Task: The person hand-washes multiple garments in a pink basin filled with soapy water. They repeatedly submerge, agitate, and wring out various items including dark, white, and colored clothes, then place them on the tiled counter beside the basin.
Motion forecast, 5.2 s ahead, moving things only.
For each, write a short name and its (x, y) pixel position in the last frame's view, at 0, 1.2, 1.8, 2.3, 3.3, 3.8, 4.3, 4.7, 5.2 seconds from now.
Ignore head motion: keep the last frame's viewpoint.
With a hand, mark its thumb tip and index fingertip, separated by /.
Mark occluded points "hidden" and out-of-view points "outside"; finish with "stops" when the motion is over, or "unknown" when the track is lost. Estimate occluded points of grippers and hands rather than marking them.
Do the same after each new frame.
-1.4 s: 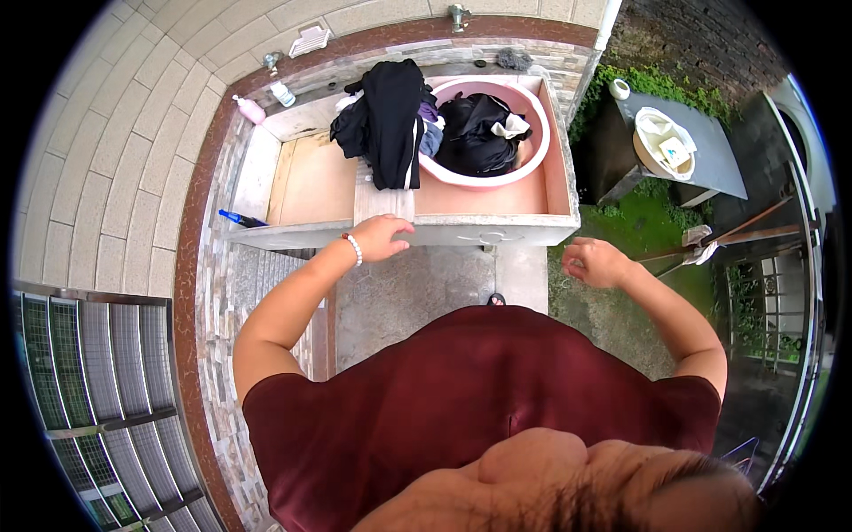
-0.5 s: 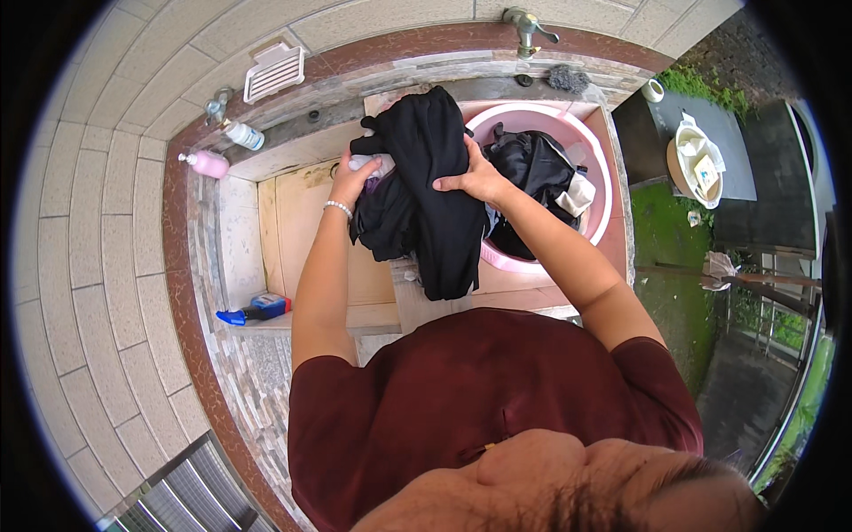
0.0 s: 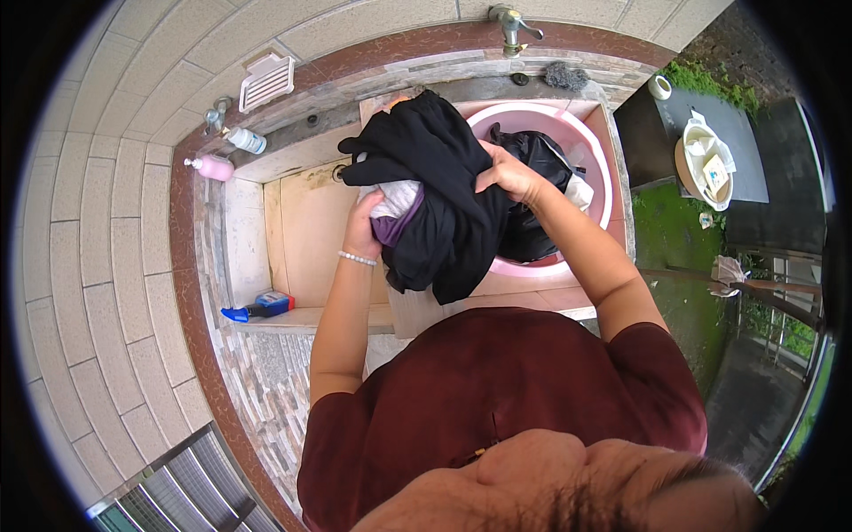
black garment: (437, 193) (535, 225) (536, 221) (511, 143) stops
white garment with colored stripes: (394, 198) hidden hidden (512, 182) (512, 182) (512, 182) (512, 182) (512, 182) (481, 195)
blue-gray garment: (471, 215) (471, 215) (471, 215) (438, 220) (437, 250) (425, 260) (426, 284) (425, 276) (425, 276)
maroon garment: hidden (415, 178) (415, 178) (415, 178) (482, 193) (542, 182) (553, 187) (565, 192) (582, 199)
purple garment: (394, 226) hidden (492, 203) (508, 223) (515, 232) (515, 232) (519, 224) stops
left hand: (384, 193)/(391, 176) (494, 199)/(484, 197) (490, 191)/(481, 189) (425, 237)/(410, 166) (427, 269)/(413, 235) (406, 289)/(386, 278) (442, 325)/(415, 304) (501, 180)/(483, 151) (507, 191)/(503, 182)
right hand: (479, 190)/(453, 152) (531, 171)/(531, 161) (549, 242)/(531, 188) (530, 202)/(524, 178) (502, 184)/(502, 178) (497, 200)/(495, 186) (527, 218)/(523, 213) (531, 214)/(531, 206) (519, 172)/(522, 152)

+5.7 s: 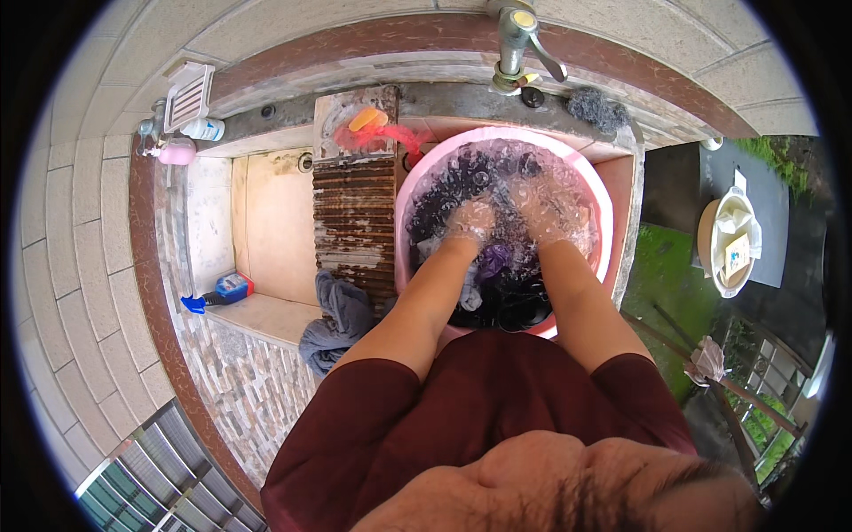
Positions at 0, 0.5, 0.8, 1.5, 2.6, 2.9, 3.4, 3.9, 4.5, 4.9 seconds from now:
black garment: (469, 184) (511, 227) (575, 333) (478, 201) (494, 212) (488, 222) (459, 266) (488, 204) (462, 272) (487, 241)
white garment with colored stripes: (444, 263) (454, 284) stops
left hand: (487, 213)/(484, 214) (479, 239)/(474, 224) (456, 213)/(456, 192) (489, 226)/(492, 207) (483, 243)/(475, 198) (445, 191)/(461, 189) (426, 196)/(456, 195) (480, 244)/(487, 202) (401, 193)/(440, 190) (462, 201)/(457, 197)
right hand: (511, 193)/(515, 187) (543, 208)/(541, 209) (655, 205)/(604, 176) (517, 206)/(525, 172) (504, 209)/(511, 180) (511, 179)/(520, 164) (418, 241)/(429, 214) (509, 214)/(503, 184) (414, 282)/(434, 230) (478, 177)/(502, 177)

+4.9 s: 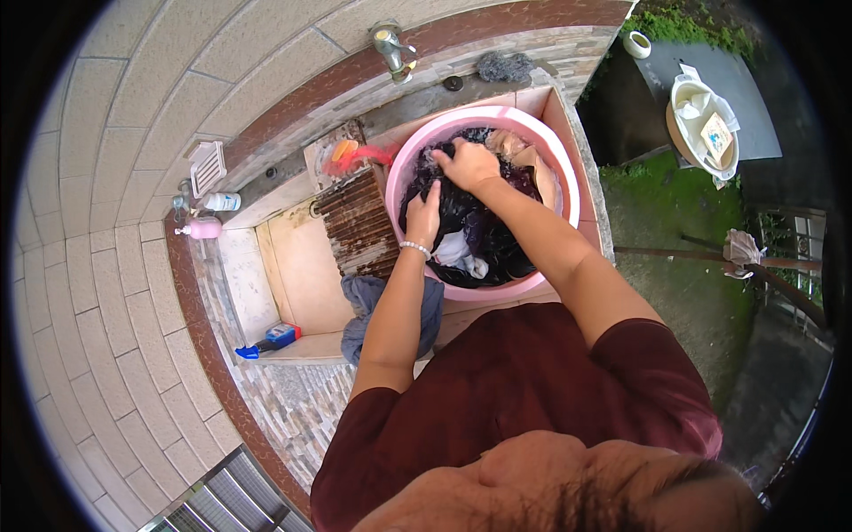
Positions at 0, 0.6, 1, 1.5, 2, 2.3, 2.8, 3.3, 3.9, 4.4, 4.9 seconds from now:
black garment: (453, 197) (456, 178) (425, 166) (473, 183) (460, 187) (442, 220) (467, 222) (361, 201) (362, 219) (347, 223) (340, 227)
left hand: (435, 184)/(434, 185) (463, 202)/(457, 190) (454, 193)/(438, 164) (465, 202)/(469, 168) (412, 203)/(434, 171) (442, 167)/(469, 163) (494, 204)/(498, 196) (334, 187)/(336, 188) (346, 268)/(346, 260) (322, 268)/(322, 261) (432, 232)/(426, 214)
right hand: (436, 159)/(459, 155) (481, 177)/(468, 160) (407, 166)/(404, 145) (496, 147)/(458, 167) (491, 152)/(477, 146) (453, 238)/(440, 221) (457, 262)/(445, 254) (385, 228)/(378, 186) (396, 262)/(404, 215) (379, 272)/(374, 227) (479, 202)/(480, 183)

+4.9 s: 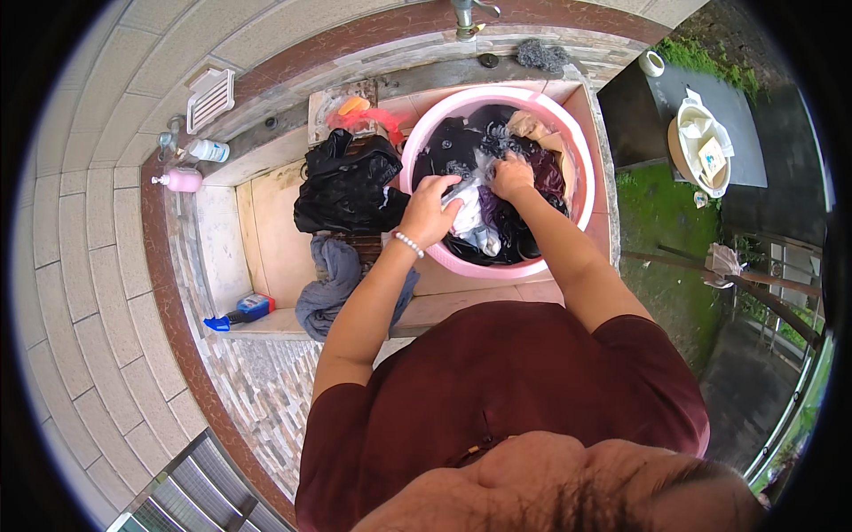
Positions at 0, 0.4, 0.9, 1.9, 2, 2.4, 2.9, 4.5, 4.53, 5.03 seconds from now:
white garment with colored stripes: (466, 207) (484, 195) (492, 128) (464, 150) (463, 141) (461, 158) (456, 164) (443, 168) (450, 164) (487, 155)
left hand: (453, 200)/(448, 181) (487, 199)/(480, 187) (464, 125)/(462, 107) (426, 133)/(459, 127) (427, 128)/(455, 126) (461, 192)/(447, 162) (410, 151)/(445, 138) (435, 151)/(455, 153) (439, 155)/(456, 157) (488, 151)/(479, 133)
right hand: (491, 180)/(494, 162) (522, 192)/(514, 168) (539, 108)/(528, 90) (441, 193)/(434, 177) (437, 170)/(438, 155) (494, 139)/(503, 128) (458, 184)/(442, 169) (443, 144)/(454, 138) (449, 133)/(460, 129) (526, 154)/(500, 115)

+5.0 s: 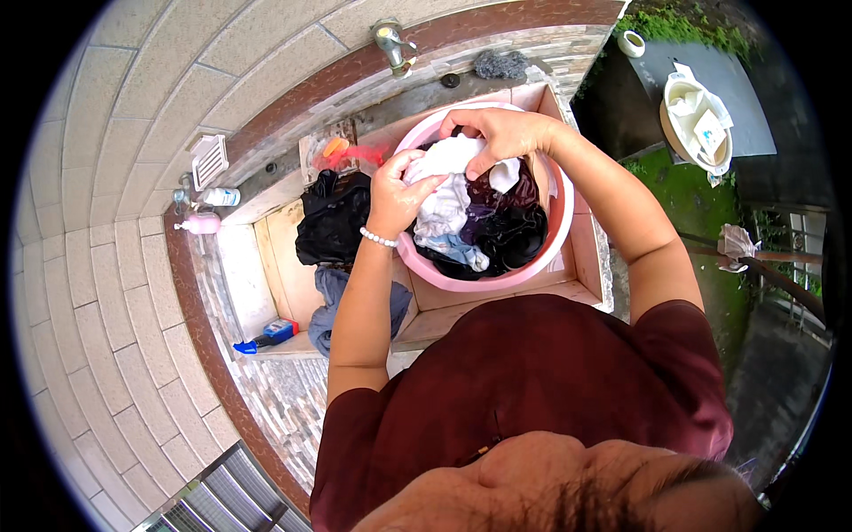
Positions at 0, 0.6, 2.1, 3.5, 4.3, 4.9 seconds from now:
white garment with colored stripes: (445, 180) (429, 181) (452, 182) (448, 176) (452, 85) (470, 213)
left hand: (442, 177)/(432, 160) (408, 186)/(393, 171) (442, 188)/(427, 177) (419, 141)/(404, 110) (424, 147)/(423, 132) (485, 253)/(506, 234)
right hand: (476, 174)/(448, 140) (455, 162)/(437, 152) (469, 140)/(475, 129) (418, 140)/(405, 128) (484, 15)/(430, 15) (477, 158)/(447, 178)

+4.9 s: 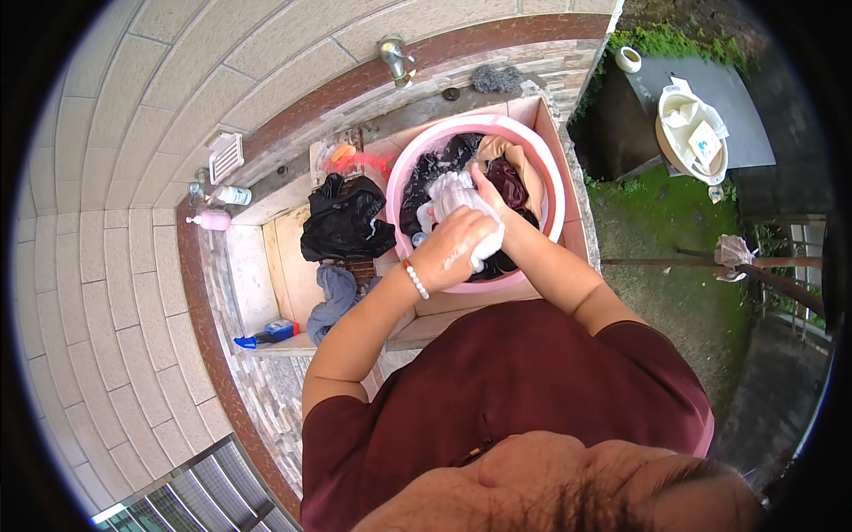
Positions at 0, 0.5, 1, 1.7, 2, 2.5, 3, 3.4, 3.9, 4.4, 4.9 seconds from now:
white garment with colored stripes: (463, 213) (452, 208) (437, 216) (443, 192) (432, 198) (462, 232) (404, 216) (365, 258) (328, 251) (347, 250) (335, 241)
maroon garment: (506, 182) (506, 182) (506, 182) (506, 182) (506, 182) (506, 182) (506, 182) (506, 182) (506, 182) (506, 182) (476, 188)
left hand: (474, 247)/(493, 228) (416, 193)/(434, 184) (414, 179)/(417, 177) (417, 189)/(432, 185) (442, 170)/(440, 187) (483, 215)/(473, 224) (409, 230)/(384, 207) (345, 265)/(341, 252) (290, 221)/(278, 211) (349, 221)/(335, 203) (418, 201)/(418, 189)
right hand: (473, 165)/(444, 182) (474, 170)/(433, 187) (457, 206)/(428, 224) (442, 189)/(446, 168) (425, 254)/(411, 249) (452, 282)/(442, 278) (415, 184)/(413, 186) (396, 247)/(378, 221) (357, 278)/(337, 271) (386, 259)/(383, 246) (478, 171)/(486, 176)

